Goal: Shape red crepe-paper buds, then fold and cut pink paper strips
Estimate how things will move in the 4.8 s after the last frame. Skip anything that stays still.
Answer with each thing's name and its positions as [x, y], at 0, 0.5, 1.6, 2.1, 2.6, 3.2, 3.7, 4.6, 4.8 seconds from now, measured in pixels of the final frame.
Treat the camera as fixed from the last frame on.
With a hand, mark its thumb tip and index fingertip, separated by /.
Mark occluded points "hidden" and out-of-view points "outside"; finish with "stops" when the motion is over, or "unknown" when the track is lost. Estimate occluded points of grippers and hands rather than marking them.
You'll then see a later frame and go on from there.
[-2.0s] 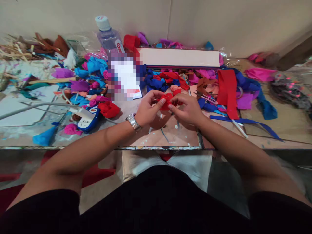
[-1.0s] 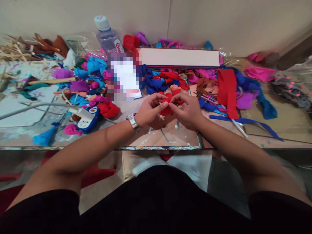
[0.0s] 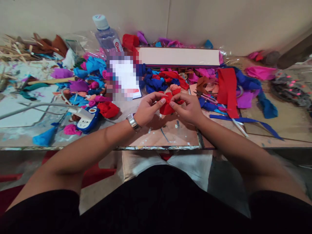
left hand: [166, 100]/[166, 98] [166, 100]/[166, 97] [166, 100]/[169, 97] [165, 100]/[170, 99] [167, 102]/[170, 100] [167, 102]/[169, 99] [168, 104]/[170, 99] [170, 105]/[170, 98] [164, 99]/[164, 94]
right hand: [169, 103]/[171, 105] [169, 104]/[170, 104] [167, 105]/[171, 105] [169, 103]/[170, 103] [168, 104]/[171, 104] [168, 104]/[169, 101] [167, 103]/[169, 102] [168, 102]/[169, 101] [178, 95]/[175, 99]

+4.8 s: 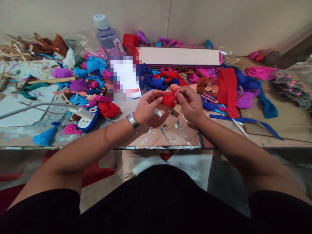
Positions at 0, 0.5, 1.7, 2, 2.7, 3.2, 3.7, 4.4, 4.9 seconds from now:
left hand: [164, 99]/[164, 94] [161, 98]/[160, 93] [167, 102]/[161, 94] [166, 101]/[162, 95] [167, 104]/[165, 97] [168, 102]/[163, 94] [170, 107]/[167, 99] stops
right hand: [178, 95]/[175, 99] [173, 101]/[175, 100] [176, 96]/[178, 99] [177, 96]/[177, 99] [177, 96]/[178, 98] [173, 100]/[173, 97] [168, 104]/[169, 99] [168, 106]/[167, 94] [168, 104]/[169, 96]

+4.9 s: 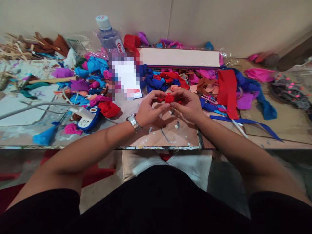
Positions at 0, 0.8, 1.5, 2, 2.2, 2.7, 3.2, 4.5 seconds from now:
left hand: [171, 107]/[166, 97] [171, 107]/[170, 110] [172, 109]/[170, 114] [172, 111]/[170, 115] [171, 110]/[169, 113] [169, 107]/[169, 105] stops
right hand: [169, 105]/[169, 96] [166, 106]/[168, 102] [166, 107]/[168, 107] [167, 104]/[169, 105] [168, 102]/[172, 105] [167, 104]/[171, 106] [167, 103]/[170, 106] [168, 105]/[168, 103]

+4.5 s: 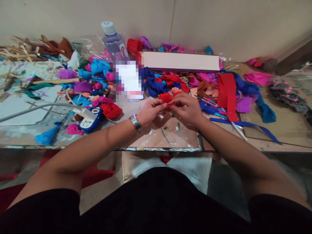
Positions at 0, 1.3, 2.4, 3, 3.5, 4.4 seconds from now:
red crepe-paper bud: [167, 99] [167, 100] [168, 100] [169, 101] [172, 102] [171, 108]
left hand: [170, 104]/[169, 106] [169, 103]/[166, 106] [172, 107]/[168, 105] [174, 109]/[169, 101] [169, 107]/[166, 98] [170, 108]/[169, 111]
right hand: [169, 107]/[169, 106] [170, 105]/[172, 105] [169, 106]/[174, 108] [169, 108]/[175, 101] [168, 110]/[170, 97] [168, 107]/[169, 106]

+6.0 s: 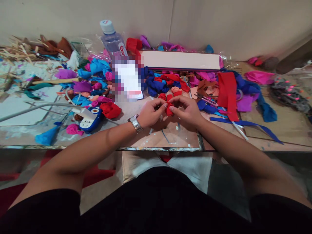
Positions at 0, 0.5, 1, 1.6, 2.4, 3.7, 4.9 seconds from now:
red crepe-paper bud: [169, 109] [170, 108] [170, 109] [169, 109] [167, 107] [167, 106] [163, 104]
left hand: [169, 104]/[167, 109] [170, 105]/[169, 109] [170, 105]/[169, 108] [168, 104]/[168, 108] [171, 110]/[168, 115] [174, 108]/[172, 114] [170, 108]/[168, 110]

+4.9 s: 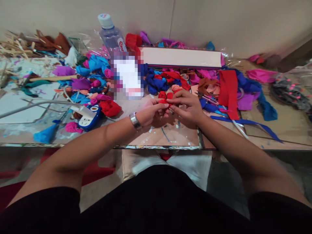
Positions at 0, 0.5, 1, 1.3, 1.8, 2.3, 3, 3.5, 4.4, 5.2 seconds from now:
red crepe-paper bud: [164, 102] [164, 101] [164, 102] [166, 99] [165, 101] [166, 100] [165, 100] [167, 98] [173, 99] [175, 100]
left hand: [171, 106]/[168, 108] [170, 104]/[168, 107] [174, 104]/[169, 108] [174, 107]/[170, 97] [172, 107]/[168, 99] [170, 105]/[170, 98] [172, 107]/[169, 98] stops
right hand: [171, 108]/[166, 102] [170, 107]/[166, 104] [169, 106]/[168, 102] [171, 104]/[171, 101] [170, 104]/[171, 102] [171, 102]/[173, 102] [170, 106]/[171, 103] [170, 105]/[171, 102] [171, 108]/[172, 96] [171, 107]/[173, 98]

